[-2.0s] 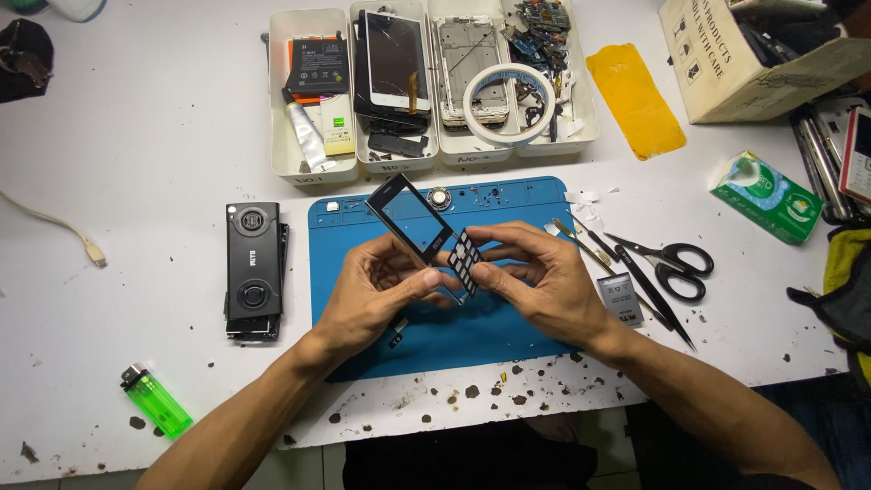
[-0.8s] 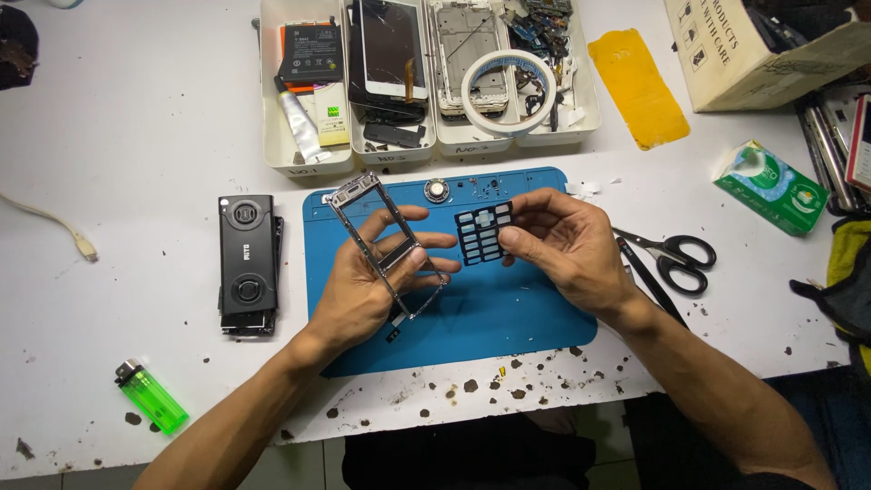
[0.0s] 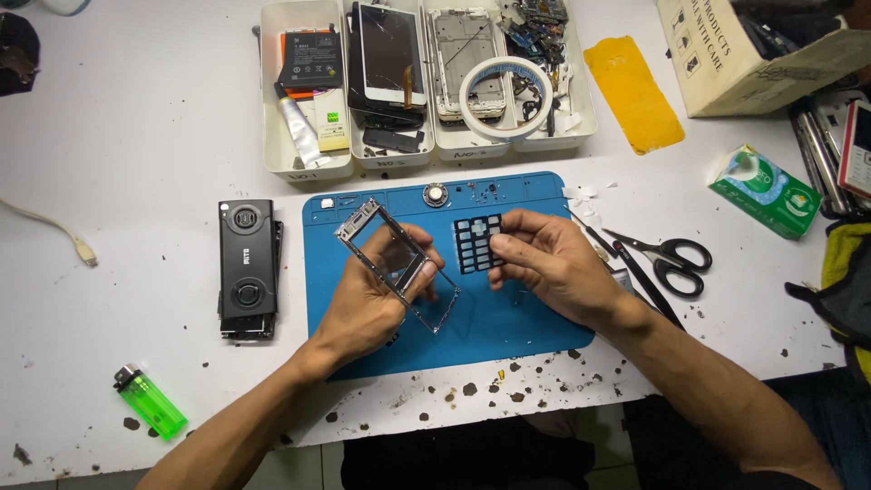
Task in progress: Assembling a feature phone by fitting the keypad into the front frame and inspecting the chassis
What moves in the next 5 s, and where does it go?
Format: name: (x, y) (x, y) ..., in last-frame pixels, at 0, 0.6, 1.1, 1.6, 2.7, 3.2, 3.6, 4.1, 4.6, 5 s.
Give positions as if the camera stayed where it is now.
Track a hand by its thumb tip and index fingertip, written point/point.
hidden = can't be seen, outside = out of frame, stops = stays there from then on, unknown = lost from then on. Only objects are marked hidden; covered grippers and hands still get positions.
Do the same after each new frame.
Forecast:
black phone front frame: (396, 264) (411, 258) (457, 329) (449, 299) (450, 296) (447, 289) (445, 290) (448, 293) stops
phone keypad: (479, 244) (470, 250) (465, 257) (472, 272) (456, 259) stops
left hand: (433, 265)/(433, 240) (416, 289)/(423, 223) (436, 317)/(464, 289) (428, 305)/(456, 253) (440, 289)/(461, 262) (437, 277)/(456, 258) (438, 278)/(455, 260) (436, 282)/(454, 264) (438, 284)/(458, 258) (438, 282)/(459, 257)
right hand: (493, 241)/(480, 236) (485, 246)/(474, 239) (489, 254)/(482, 241) (499, 267)/(482, 282) (489, 270)/(470, 275) (472, 285)/(462, 266) (471, 279)/(466, 260) (473, 279)/(463, 265) (474, 281)/(462, 268) (472, 280)/(465, 257)

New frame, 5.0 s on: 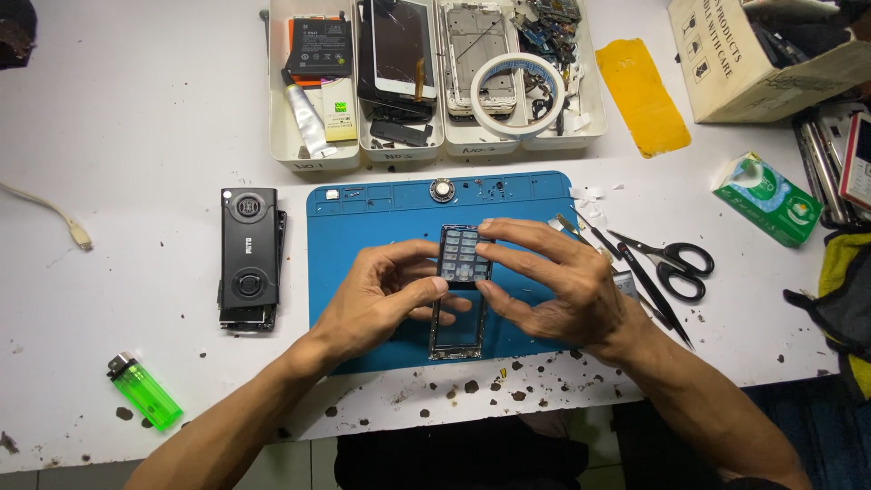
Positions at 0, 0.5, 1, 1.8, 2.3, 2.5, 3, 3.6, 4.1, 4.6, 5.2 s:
left hand: (447, 280)/(468, 256) (446, 267)/(466, 259) (448, 273)/(469, 263) (450, 269)/(470, 264) (451, 272)/(470, 271) (450, 270)/(470, 271) (448, 271)/(466, 269) (447, 270)/(465, 248) (451, 271)/(465, 260) (462, 280)/(465, 278) (454, 270)/(464, 269)
right hand: (482, 280)/(476, 256) (484, 284)/(491, 218) (481, 283)/(482, 233) (491, 261)/(482, 219) (487, 259)/(481, 232) (487, 260)/(483, 234) (482, 265)/(478, 231) (483, 271)/(480, 231) (482, 265)/(484, 234) (485, 271)/(486, 229) (479, 277)/(480, 229)

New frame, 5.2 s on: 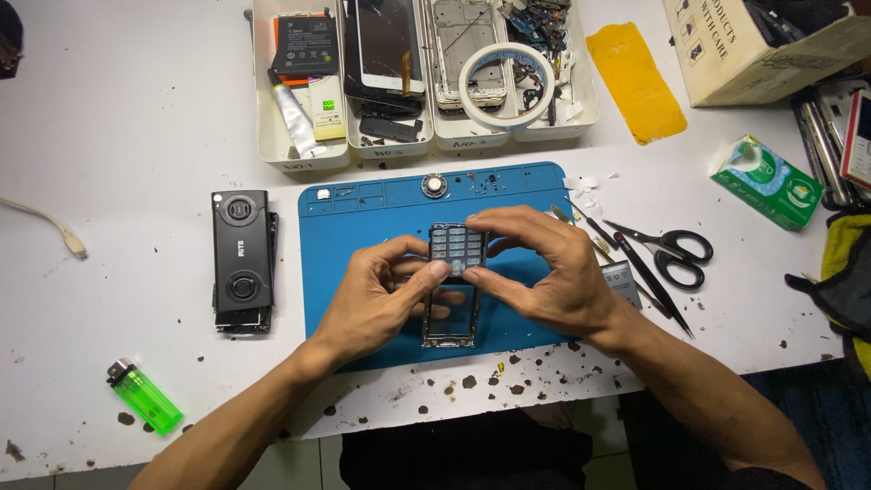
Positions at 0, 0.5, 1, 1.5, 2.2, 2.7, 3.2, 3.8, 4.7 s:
phone keypad: (457, 252) (462, 253) (468, 260) (465, 258) (467, 250) (477, 255) (471, 255) (466, 257) (465, 251)
right hand: (469, 271)/(468, 223) (474, 262)/(477, 226) (480, 254)/(482, 239) (479, 247)/(487, 236) (485, 237)/(487, 230) (488, 236)/(487, 239) (485, 233)/(483, 238) (474, 235)/(479, 234) (478, 227)/(488, 199)

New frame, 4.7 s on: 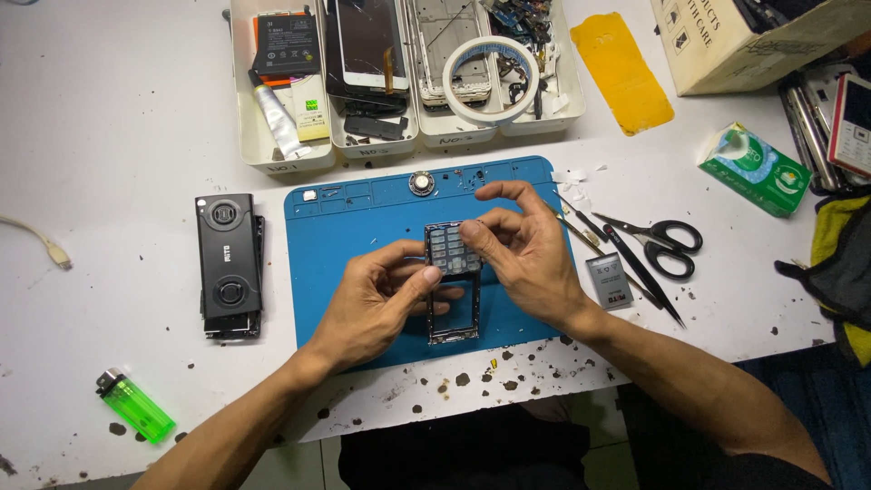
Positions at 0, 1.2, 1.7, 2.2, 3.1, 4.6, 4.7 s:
black phone front frame: (453, 282) (452, 272) (428, 243) (413, 230) (382, 208) (403, 221) (404, 221)
phone keypad: (453, 249) (450, 296) (445, 271) (436, 268) (488, 223) (435, 256) (434, 256)
left hand: (438, 272)/(451, 255) (410, 248)/(419, 219) (415, 267)/(390, 193) (402, 259)/(377, 188) (382, 240)/(317, 157) (398, 242)/(390, 200) (398, 243)/(391, 199)
right hand: (465, 224)/(475, 195) (467, 273)/(459, 290) (473, 266)/(454, 245) (465, 293)/(447, 221) (510, 219)/(500, 185) (459, 254)/(453, 234) (457, 252)/(452, 234)

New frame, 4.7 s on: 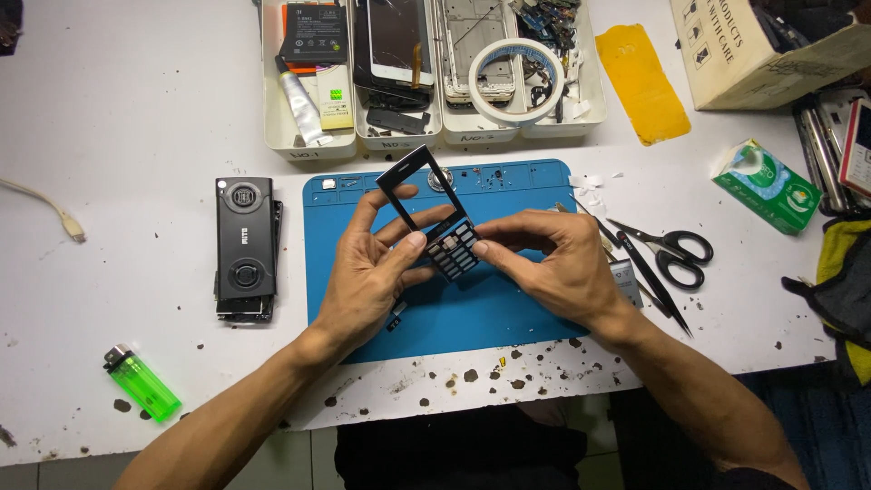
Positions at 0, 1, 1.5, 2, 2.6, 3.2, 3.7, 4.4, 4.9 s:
black phone front frame: (427, 214) (435, 223) (442, 235) (447, 241) (446, 245) (462, 227) (459, 230) (461, 227) (453, 219)
phone keypad: (456, 250) (459, 260) (458, 271) (461, 281) (458, 282) (461, 266) (456, 271) (458, 267) (457, 261)
left hand: (421, 235)/(415, 192) (432, 255)/(419, 197) (432, 265)/(427, 204) (439, 271)/(440, 206) (442, 270)/(442, 203) (444, 249)/(454, 230) (441, 255)/(449, 232) (439, 249)/(446, 233) (437, 246)/(446, 225)
right hand: (479, 247)/(474, 229) (479, 258)/(471, 241) (474, 258)/(464, 251) (472, 257)/(462, 254) (465, 262)/(459, 252) (475, 251)/(469, 230) (468, 257)/(461, 235) (470, 251)/(464, 233) (481, 246)/(472, 228)

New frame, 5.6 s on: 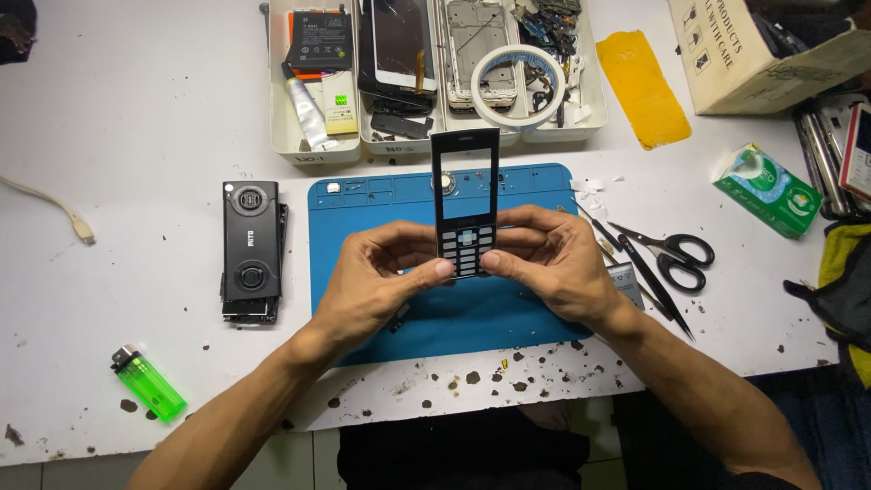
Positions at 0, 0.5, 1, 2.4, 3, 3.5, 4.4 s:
black phone front frame: (467, 207) (463, 212) (453, 229) (440, 212) (441, 212) (451, 226) (455, 210)
phone keypad: (467, 250) (465, 256) (466, 275) (460, 251) (459, 252) (465, 267) (462, 251)
left hand: (452, 267)/(453, 235) (450, 272)/(453, 234) (448, 253)/(454, 235) (431, 229)/(446, 217) (437, 242)/(447, 219) (441, 255)/(454, 233) (447, 262)/(454, 227)
right hand: (484, 262)/(481, 220) (485, 268)/(481, 228) (480, 260)/(474, 234) (475, 253)/(475, 239) stops

